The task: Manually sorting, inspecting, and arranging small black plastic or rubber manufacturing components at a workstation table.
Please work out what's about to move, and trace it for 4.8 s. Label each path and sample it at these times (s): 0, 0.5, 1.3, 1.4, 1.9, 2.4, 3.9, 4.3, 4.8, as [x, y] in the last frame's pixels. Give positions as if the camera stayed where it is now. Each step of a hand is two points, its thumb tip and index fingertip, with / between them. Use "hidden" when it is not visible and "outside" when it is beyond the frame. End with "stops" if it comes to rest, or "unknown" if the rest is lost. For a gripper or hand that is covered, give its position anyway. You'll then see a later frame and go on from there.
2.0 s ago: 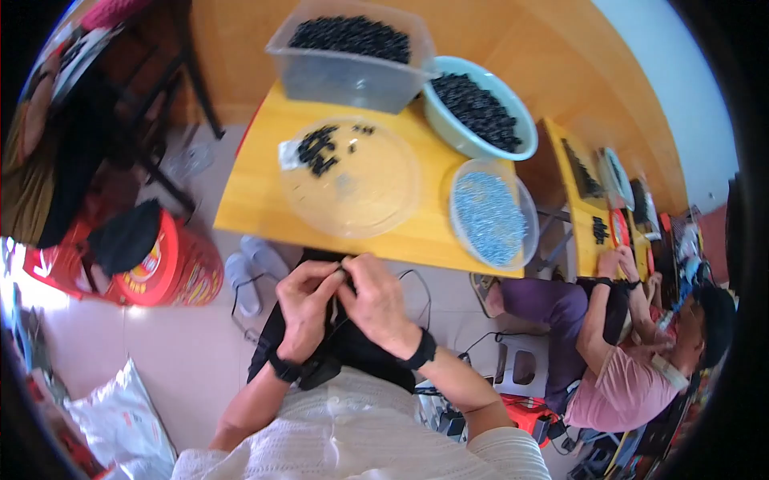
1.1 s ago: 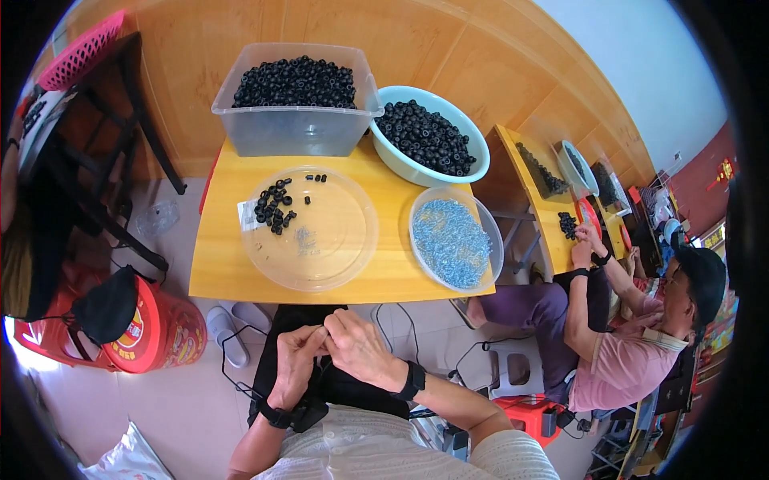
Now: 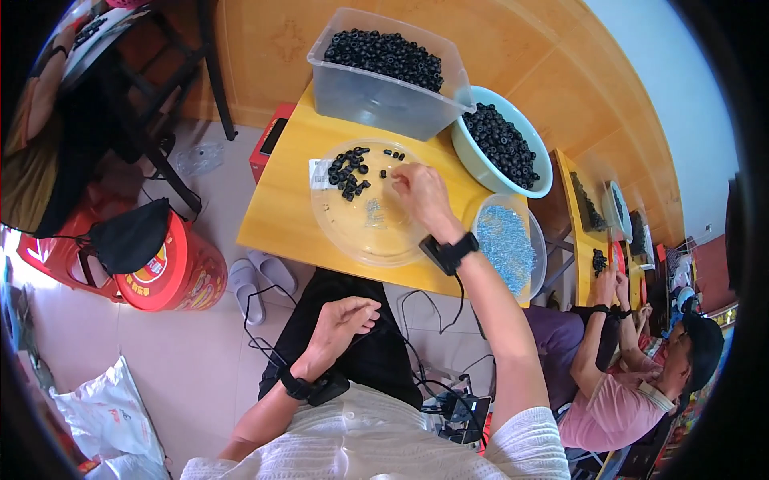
round black plastic cap: hidden hidden [344, 288] [346, 289] [347, 288] [349, 291] [349, 291] [353, 294] [362, 304]
tiny metal spring: hidden hidden hidden hidden hidden hidden [397, 218] [363, 291] [366, 303]
left hand: [371, 309]/[377, 305] [370, 308]/[377, 304] [337, 291]/[337, 280] [337, 291]/[339, 280] [345, 297]/[344, 281] [347, 300]/[346, 284] [349, 299]/[347, 284] [355, 304]/[350, 287] [364, 312]/[362, 296]
right hand: [399, 184]/[398, 176] [364, 173]/[367, 166] [387, 256]/[384, 244] [407, 226]/[402, 217] [387, 206]/[381, 203] [413, 212]/[407, 203] [404, 220]/[405, 215] [371, 292]/[370, 286] [371, 303]/[374, 300]

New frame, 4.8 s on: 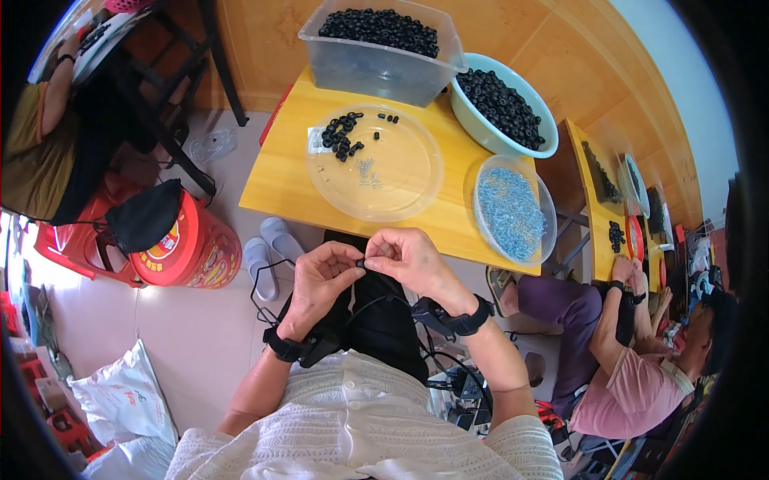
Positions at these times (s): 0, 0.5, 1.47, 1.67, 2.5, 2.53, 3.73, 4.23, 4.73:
round black plastic cap: [359, 263] [352, 259] [346, 243] [355, 243] [364, 252] [364, 252] [375, 261] stops
small black cylindrical insert: [376, 136] [376, 136] [376, 205] [374, 238] [368, 252] [368, 252] hidden hidden hidden
tiny metal spring: [363, 262] [353, 259] [347, 242] [357, 243] hidden hidden hidden hidden hidden
left hand: [361, 272]/[359, 255] [350, 266]/[348, 252] [345, 250]/[343, 236] [352, 250]/[352, 235] [362, 260]/[361, 244] [362, 261]/[361, 244] [374, 268]/[374, 257] [373, 264]/[370, 255] [369, 259]/[368, 252]
right hand: [368, 261]/[371, 259] [382, 180]/[379, 182] [384, 200]/[376, 198] [381, 239]/[372, 230] [380, 251]/[373, 241] [380, 251]/[374, 242] [386, 258]/[387, 254] [385, 256]/[383, 248] [375, 266]/[380, 250]

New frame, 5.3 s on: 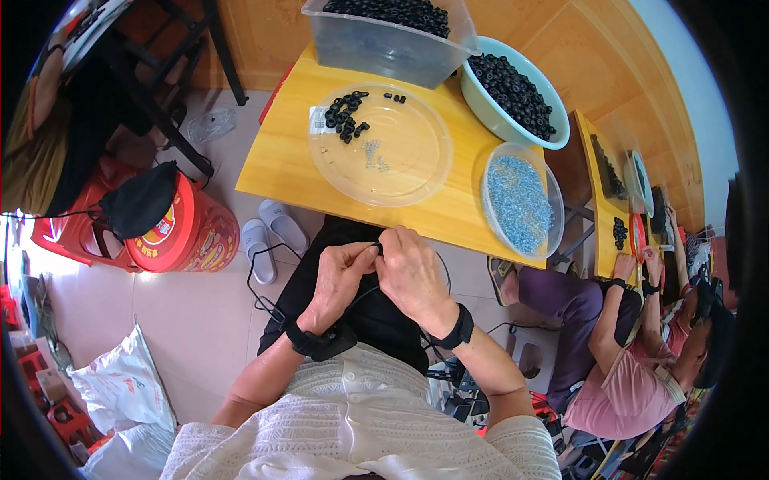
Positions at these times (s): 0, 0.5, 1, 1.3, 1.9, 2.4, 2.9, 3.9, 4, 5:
round black plastic cap: [379, 247] [387, 246] [421, 264] [425, 265] [527, 155] hidden hidden hidden hidden hidden
round clear plastic lid: [381, 144] [381, 144] [381, 144] [381, 144] [381, 144] [381, 144] [381, 144] [381, 144] [381, 144] [399, 155]
left hand: [375, 250]/[382, 251] [380, 248]/[394, 249] [415, 264]/[423, 272] [425, 266]/[433, 271] [299, 173]/[301, 164] [279, 155]/[278, 152] [283, 151]/[279, 151] [294, 145]/[285, 136] [301, 144]/[287, 128] [316, 149]/[318, 135]
right hand: [385, 257]/[389, 247] [392, 253]/[400, 241] [422, 271]/[433, 265] [427, 274]/[438, 271] [526, 167]/[530, 149] [587, 185]/[576, 166] unknown

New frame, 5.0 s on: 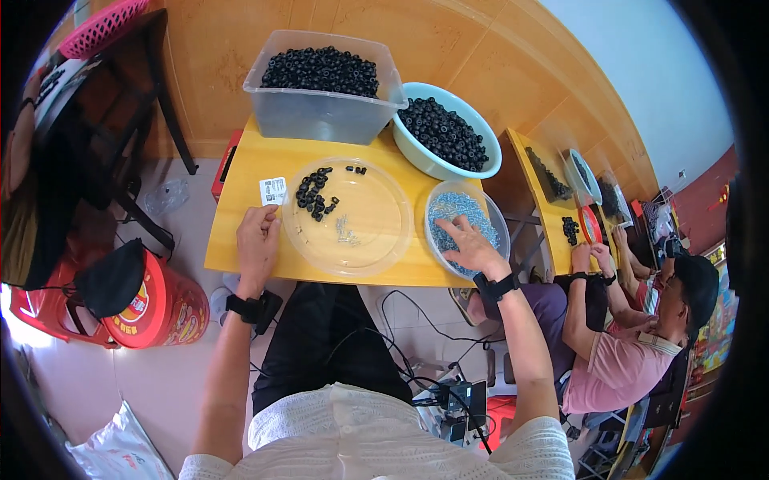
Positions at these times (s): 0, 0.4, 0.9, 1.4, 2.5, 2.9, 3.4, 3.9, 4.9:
pinch of bluish metal springs: hidden [448, 231] [472, 222] [414, 196] [375, 220] stops
left hand: [275, 221]/[274, 208] [273, 222]/[274, 211] [274, 222]/[274, 212] [277, 222]/[277, 213] [277, 224]/[276, 214] [283, 225]/[281, 215] [262, 233]/[258, 211] [232, 91]/[224, 89] [307, 88]/[286, 89]
right hand: [448, 257]/[439, 223] [449, 241]/[445, 226] [468, 221]/[466, 216] [411, 197]/[409, 190] [418, 214]/[412, 211] [377, 229]/[369, 228] [377, 133]/[373, 115] [346, 110]/[337, 105] [316, 99]/[330, 99]

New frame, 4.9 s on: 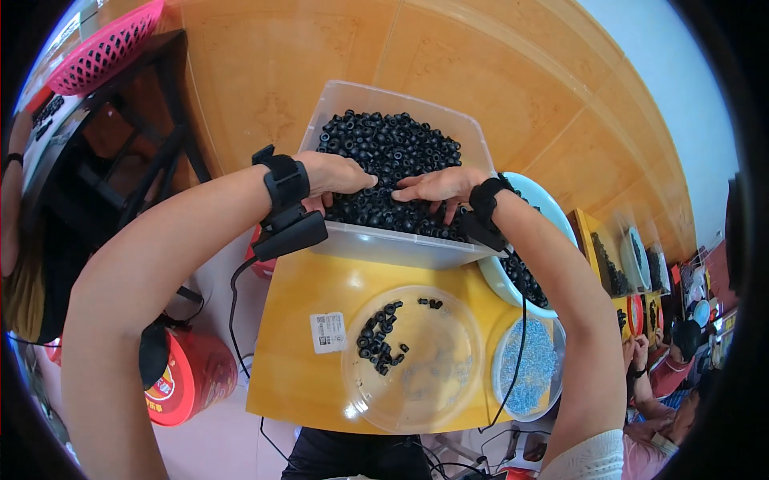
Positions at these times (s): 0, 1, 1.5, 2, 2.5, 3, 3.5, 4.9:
large handful of black caps: [382, 196] [402, 176] [408, 166] [460, 198] [457, 268] [420, 310] [412, 324] [407, 350]
left hand: [383, 183]/[351, 167] [402, 127]/[405, 155] [396, 168]/[396, 124] [440, 211]/[440, 153] [461, 238]/[448, 226] [417, 276]/[408, 277] [408, 296]/[401, 288] [292, 348]/[271, 309]
right hand: [392, 195]/[404, 183] [393, 130]/[382, 156] [403, 115]/[394, 137] [429, 198]/[435, 149] [429, 271]/[436, 218] [421, 268]/[407, 274] [419, 276]/[404, 284] [469, 325]/[468, 305]

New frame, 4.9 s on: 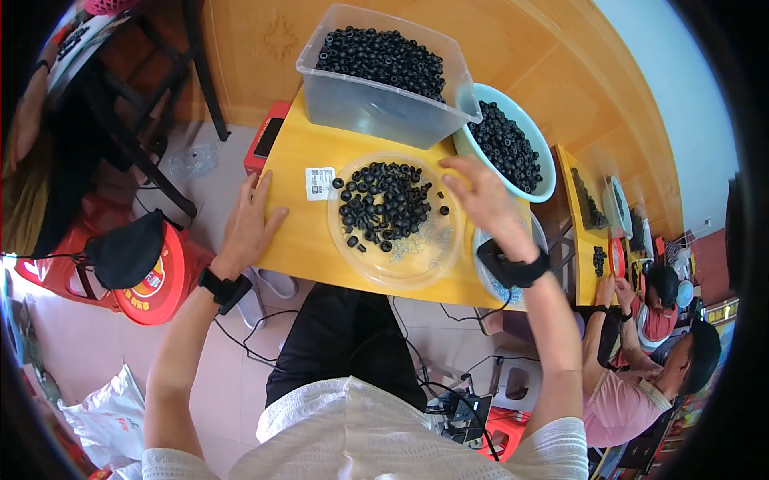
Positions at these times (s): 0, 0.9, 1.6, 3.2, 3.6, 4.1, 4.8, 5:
small handful of black caps: hidden [384, 81] [372, 86] [392, 184] stops
left hand: [281, 210]/[266, 170] [288, 227]/[270, 181] [286, 226]/[268, 177] [343, 201]/[329, 164] [292, 211]/[271, 171] [291, 217]/[270, 175] stops
right hand: [449, 178]/[447, 164] [375, 92]/[377, 84] [366, 99]/[360, 100] [397, 169]/[389, 165] [422, 56]/[419, 62] [376, 103]/[377, 92] [378, 106]/[377, 107] [377, 101]/[379, 107]

